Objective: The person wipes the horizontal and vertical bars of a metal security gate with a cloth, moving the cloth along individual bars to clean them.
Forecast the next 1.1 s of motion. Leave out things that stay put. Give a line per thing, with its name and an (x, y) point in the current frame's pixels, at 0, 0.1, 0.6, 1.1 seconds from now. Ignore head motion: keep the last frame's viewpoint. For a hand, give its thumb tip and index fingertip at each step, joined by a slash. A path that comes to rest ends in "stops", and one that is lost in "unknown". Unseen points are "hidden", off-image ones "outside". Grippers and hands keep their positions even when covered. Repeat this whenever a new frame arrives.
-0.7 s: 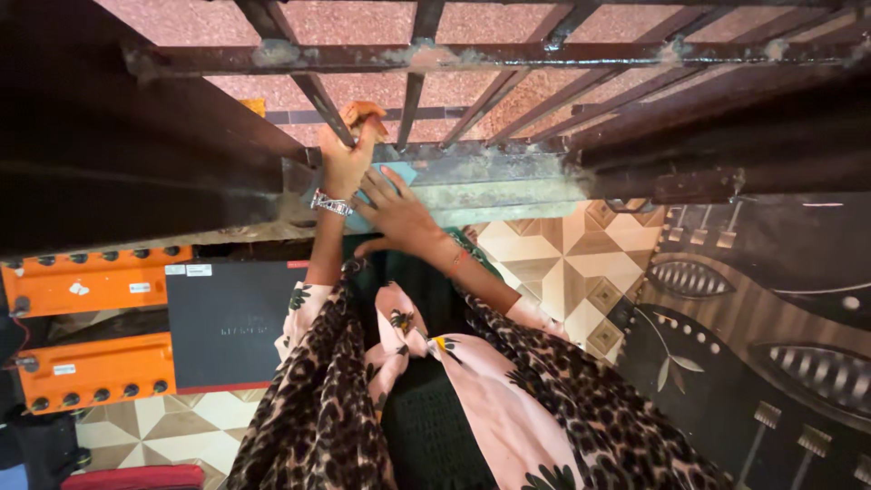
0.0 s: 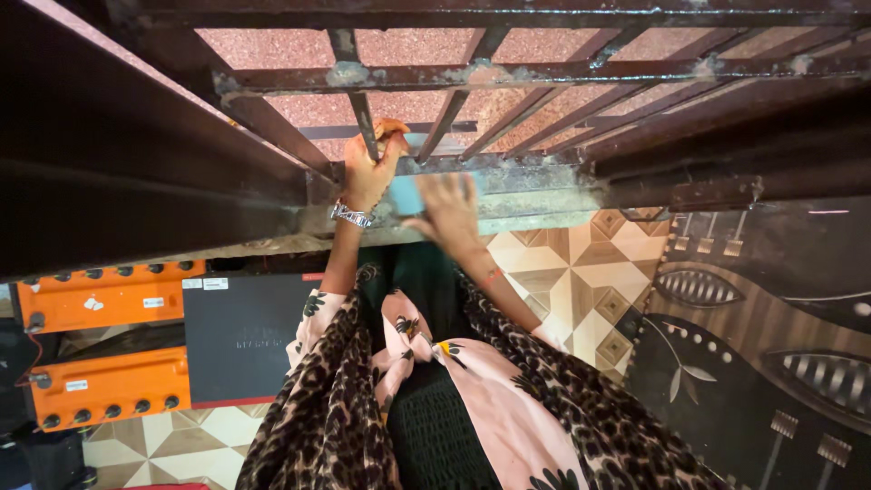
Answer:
light blue cloth: (425, 192) (484, 184) (416, 197) (490, 182)
right hand: (403, 226)/(421, 175) (434, 205)/(472, 170) (387, 241)/(389, 193) (439, 198)/(475, 180)

